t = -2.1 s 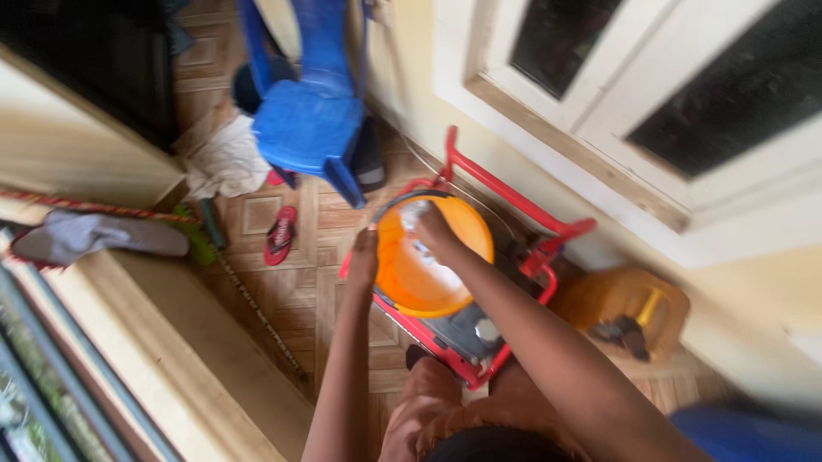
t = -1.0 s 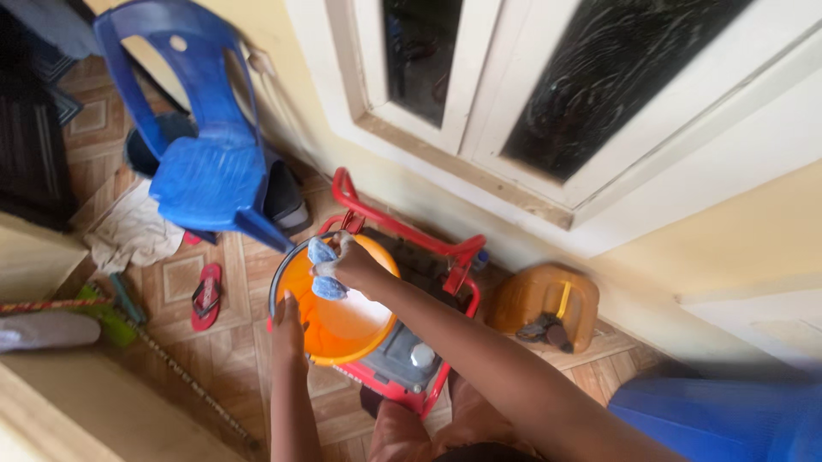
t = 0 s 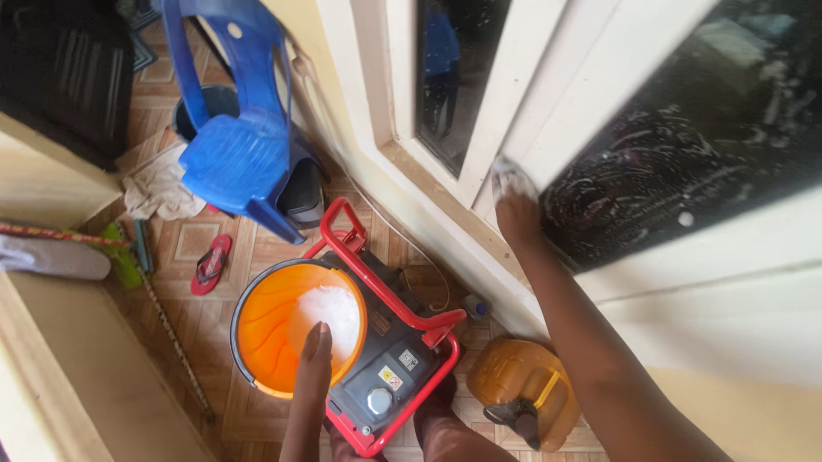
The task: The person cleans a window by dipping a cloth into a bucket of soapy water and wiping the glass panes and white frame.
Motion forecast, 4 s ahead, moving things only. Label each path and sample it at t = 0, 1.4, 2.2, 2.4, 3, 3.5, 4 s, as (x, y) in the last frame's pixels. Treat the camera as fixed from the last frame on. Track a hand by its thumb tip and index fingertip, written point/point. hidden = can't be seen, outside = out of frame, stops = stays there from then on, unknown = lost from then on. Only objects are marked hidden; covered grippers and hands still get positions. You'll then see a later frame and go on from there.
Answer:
blue soapy sponge cloth: (510, 178) (518, 225) (548, 278) (518, 272) (514, 244) (567, 274) (524, 250)
left hand: (321, 330)/(325, 325) (349, 317)/(352, 313) (339, 304)/(344, 292) (343, 301)/(349, 291) (448, 230)/(424, 194) (576, 164)/(497, 91) (570, 156)/(493, 88)
right hand: (505, 198)/(508, 200) (508, 239)/(510, 221) (540, 293)/(547, 270) (521, 267)/(528, 255) (498, 257)/(503, 250) (557, 286)/(562, 267) (505, 253)/(526, 243)

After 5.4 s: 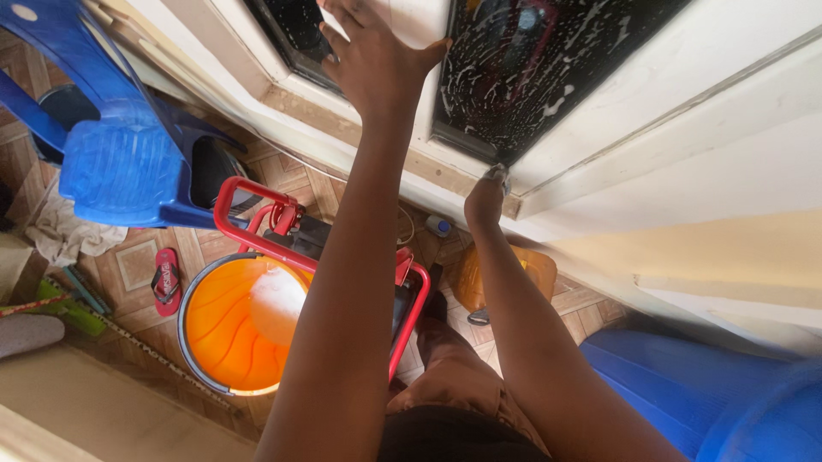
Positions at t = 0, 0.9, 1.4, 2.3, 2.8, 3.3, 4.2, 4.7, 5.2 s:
blue soapy sponge cloth: (497, 177) (511, 164) (502, 168) (510, 157) (486, 148) (463, 135) (493, 161) (429, 141) (437, 233)
left hand: (444, 44)/outside (461, 65)/(380, 33) (462, 72)/(379, 36) (460, 66)/(375, 37) (466, 63)/(384, 24) (467, 70)/(391, 29) (391, 138)/(323, 109) (366, 148)/(301, 128) (335, 247)/(269, 209)
right hand: (493, 175)/(496, 173) (501, 182)/(512, 149) (490, 187)/(503, 161) (505, 170)/(511, 164) (473, 141)/(483, 130) (459, 156)/(462, 155) (468, 151)/(479, 150) (430, 136)/(433, 134) (461, 236)/(445, 212)

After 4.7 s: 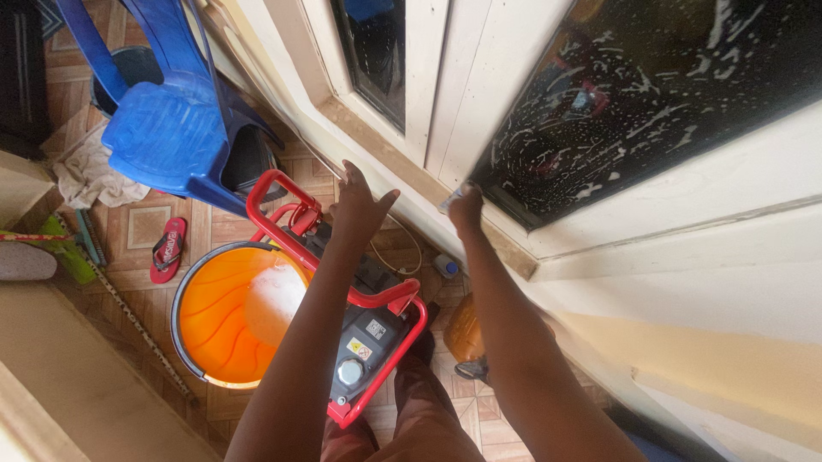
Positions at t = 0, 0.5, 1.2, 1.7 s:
blue soapy sponge cloth: (456, 196) (450, 290) (351, 351) (304, 330)
left hand: (399, 193)/(343, 162) (347, 282)/(295, 231) (284, 344)/(229, 289) (264, 342)/(203, 296)
right hand: (458, 192)/(461, 190) (473, 299)/(461, 271) (357, 377)/(352, 318) (318, 398)/(314, 289)

